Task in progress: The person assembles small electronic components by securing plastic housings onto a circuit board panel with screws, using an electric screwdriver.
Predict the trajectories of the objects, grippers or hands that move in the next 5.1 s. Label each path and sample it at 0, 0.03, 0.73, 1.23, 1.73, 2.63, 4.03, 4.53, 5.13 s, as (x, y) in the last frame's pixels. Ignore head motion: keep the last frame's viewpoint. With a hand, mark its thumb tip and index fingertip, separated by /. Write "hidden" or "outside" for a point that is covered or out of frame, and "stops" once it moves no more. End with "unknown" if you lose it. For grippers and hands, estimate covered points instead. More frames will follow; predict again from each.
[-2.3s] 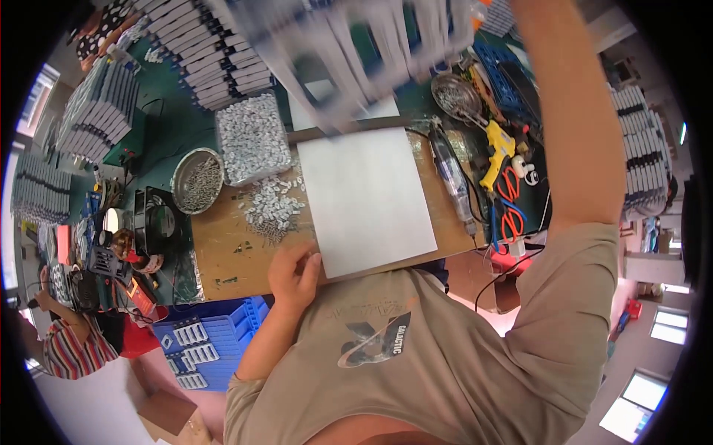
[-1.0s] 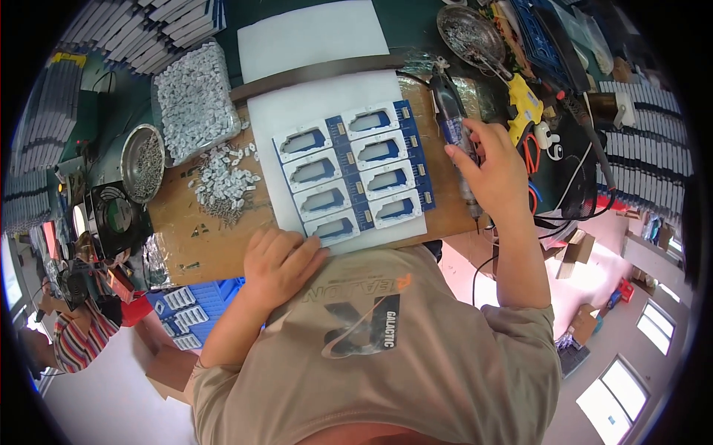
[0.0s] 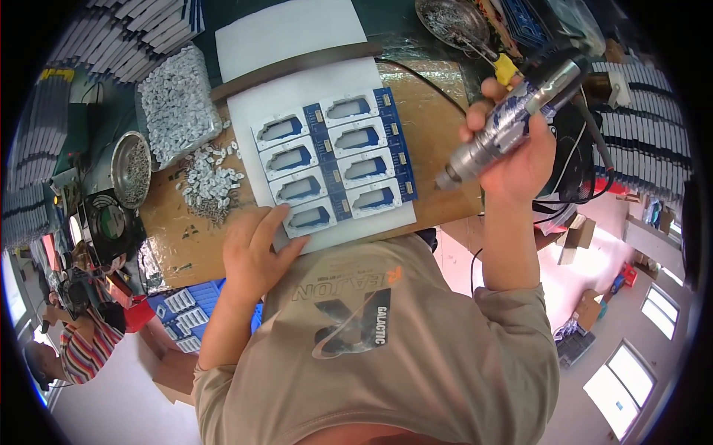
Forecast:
blue and black electric screwdriver: (516, 115) (519, 113) (504, 114) (495, 117) (499, 125) (497, 132) (496, 138) (499, 134) (494, 139)
left hand: (298, 238)/(285, 208) (299, 238)/(286, 208) (296, 241)/(283, 217) (296, 237)/(285, 195) (281, 234)/(266, 208) (232, 184)/(227, 180) (229, 220)/(224, 214) (238, 219)/(233, 217) (231, 211)/(227, 208)
right hand: (539, 119)/(498, 75) (544, 116)/(503, 69) (477, 135)/(486, 74) (483, 147)/(479, 63) (502, 152)/(485, 73) (499, 166)/(487, 79) (502, 180)/(491, 85) (499, 185)/(492, 81) (499, 187)/(489, 88)

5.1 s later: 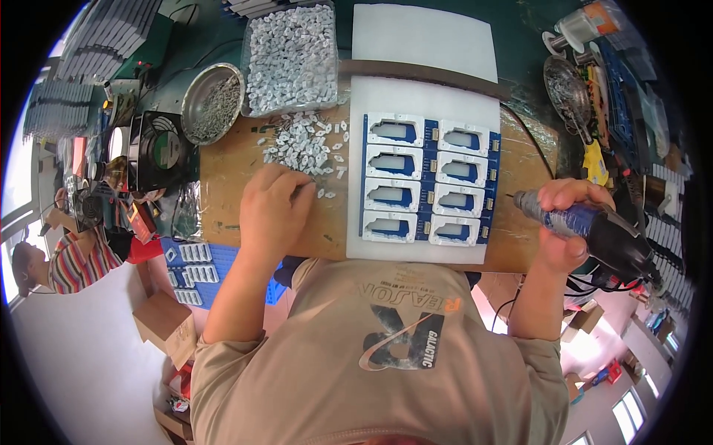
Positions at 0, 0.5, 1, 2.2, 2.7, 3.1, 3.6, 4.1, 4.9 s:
blue and black electric screwdriver: (588, 224) (589, 227) (589, 229) (616, 205) (604, 125) (601, 123) (596, 120) (593, 112) (571, 81)
left hand: (309, 189)/(305, 184) (309, 201)/(308, 196) (322, 202)/(324, 196) (419, 151)/(428, 142) (460, 132)/(463, 126) (462, 135)/(463, 128) (462, 133)/(460, 128) stops
right hand: (578, 262)/(593, 178) (575, 266)/(599, 186) (576, 273)/(600, 189) (604, 257)/(606, 150) (598, 159)/(563, 56) unknown

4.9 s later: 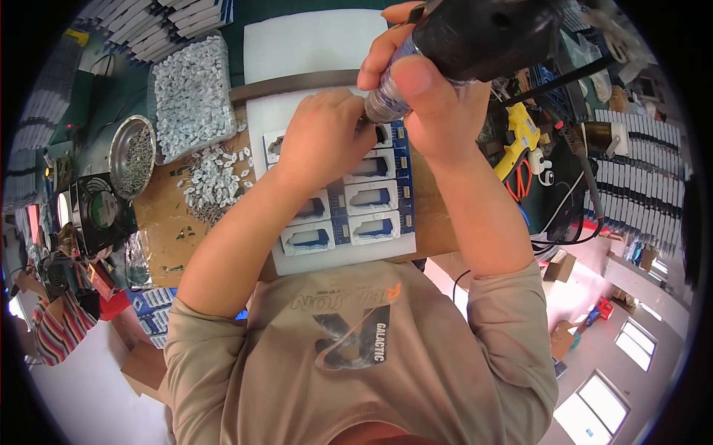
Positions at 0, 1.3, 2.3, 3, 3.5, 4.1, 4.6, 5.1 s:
blue and black electric screwdriver: (443, 47) (509, 178) (516, 187) (513, 184) (514, 184) (515, 189) (514, 197) (534, 161)
small metal screw: hidden hidden hidden hidden hidden (243, 220) (308, 187) (388, 153)
left hand: (367, 128)/(358, 122) (302, 263)/(292, 235) (255, 213)/(250, 207) (227, 227)/(225, 223) (230, 227)/(230, 219) (241, 227)/(236, 224) (236, 226)/(235, 218) (379, 159)/(378, 149)
right hand: (378, 79)/(388, 36) (515, 229)/(498, 125) (516, 235)/(507, 135) (521, 234)/(510, 134) (518, 234)/(509, 134) (516, 241)/(509, 138) (511, 253)/(503, 146) (553, 238)/(515, 90)

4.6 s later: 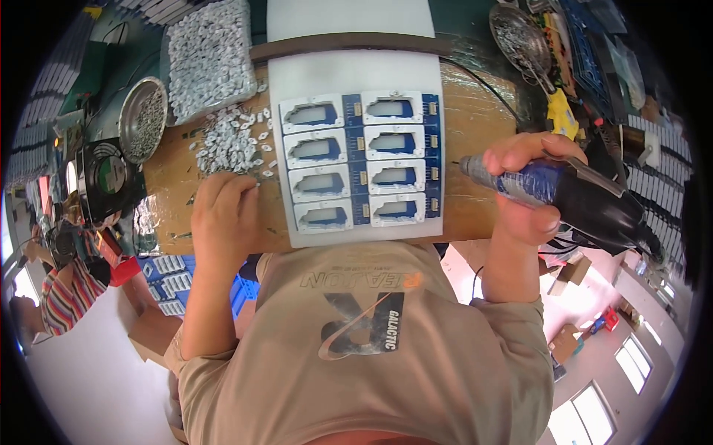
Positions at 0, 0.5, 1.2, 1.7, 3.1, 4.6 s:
blue and black electric screwdriver: (559, 189) (592, 152) (571, 120) (552, 120) (572, 165) (568, 164)
small metal screw: (333, 154) (423, 125) hidden hidden hidden hidden
left hand: (252, 193)/(251, 184) (413, 131)/(412, 120) (416, 126)/(414, 117) (416, 126)/(412, 119) (267, 171)/(264, 167) (259, 189)/(255, 185)
right hand: (551, 250)/(551, 132) (600, 242)/(576, 71) (577, 174)/(519, 24) (524, 183)/(481, 49) (579, 214)/(558, 115) (573, 219)/(559, 111)

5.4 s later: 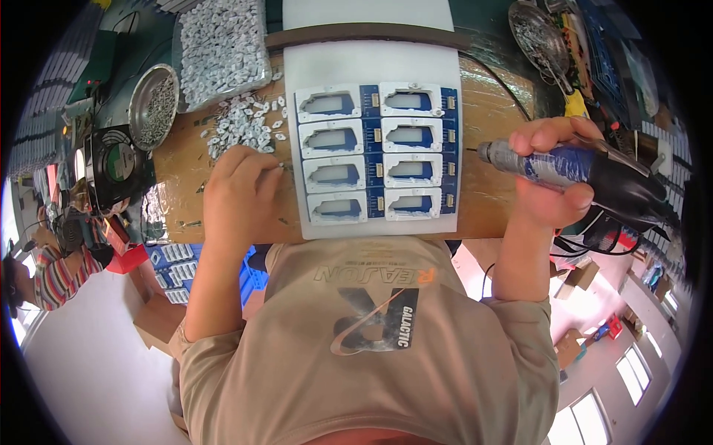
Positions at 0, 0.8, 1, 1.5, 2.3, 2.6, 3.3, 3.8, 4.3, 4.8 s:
blue and black electric screwdriver: (587, 172) (567, 165) (568, 163) (594, 146) (581, 104) (581, 96) (608, 118) (553, 67) (526, 56) (601, 134)
small metal screw: (283, 166) (288, 165) (305, 148) hidden hidden (380, 106) (350, 102) (359, 98) (361, 94) hidden
left hand: (273, 174)/(272, 169) (277, 174)/(278, 167) (297, 155)/(296, 145) (376, 115)/(379, 108) (375, 118)/(377, 109) (369, 114)/(368, 105) (347, 111)/(339, 100) (353, 107)/(344, 94) (355, 103)/(346, 93) (324, 102)/(324, 91)
right hand: (591, 213)/(573, 115) (536, 208)/(540, 101) (546, 212)/(553, 99) (594, 267)/(555, 38) (597, 207)/outside (602, 179)/outside (648, 253)/(628, 57) (635, 218)/outside (622, 197)/outside (641, 221)/(619, 88)

